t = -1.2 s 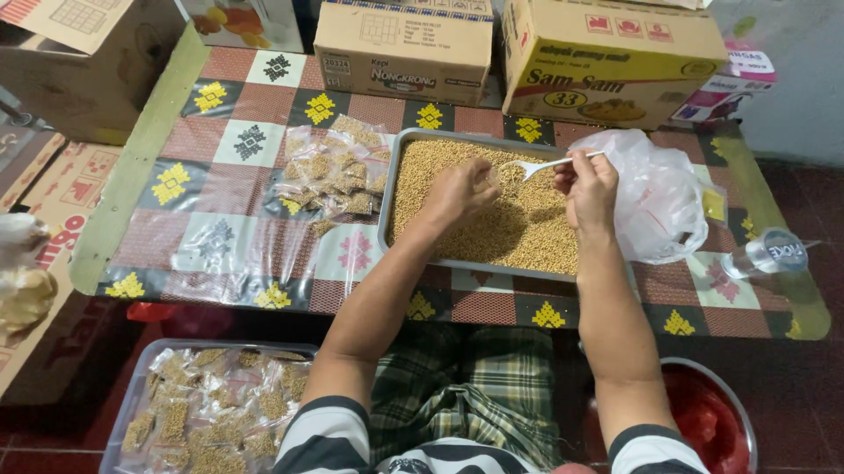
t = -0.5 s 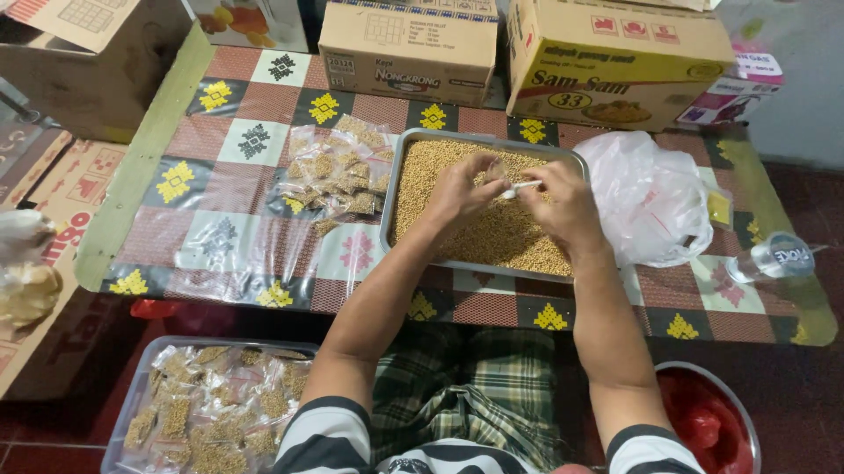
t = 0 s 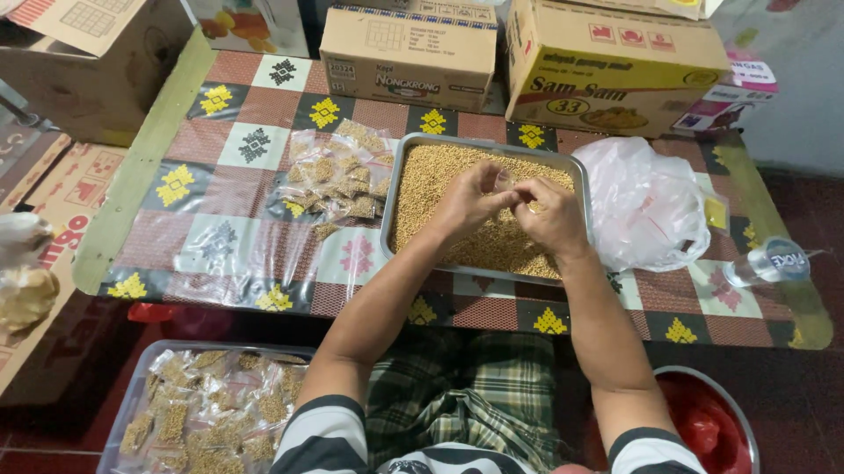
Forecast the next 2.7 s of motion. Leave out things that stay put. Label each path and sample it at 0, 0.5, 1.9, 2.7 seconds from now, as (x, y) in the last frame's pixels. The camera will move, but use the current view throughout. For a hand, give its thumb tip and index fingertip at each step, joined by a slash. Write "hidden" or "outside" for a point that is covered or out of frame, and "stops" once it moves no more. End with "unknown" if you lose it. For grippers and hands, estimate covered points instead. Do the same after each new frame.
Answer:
small clear plastic bag of grains: (508, 186) (508, 188) (510, 210) (511, 212)
left hand: (514, 202)/(504, 179) (516, 200)/(505, 180) (510, 199)/(512, 197) (506, 194)/(505, 201)

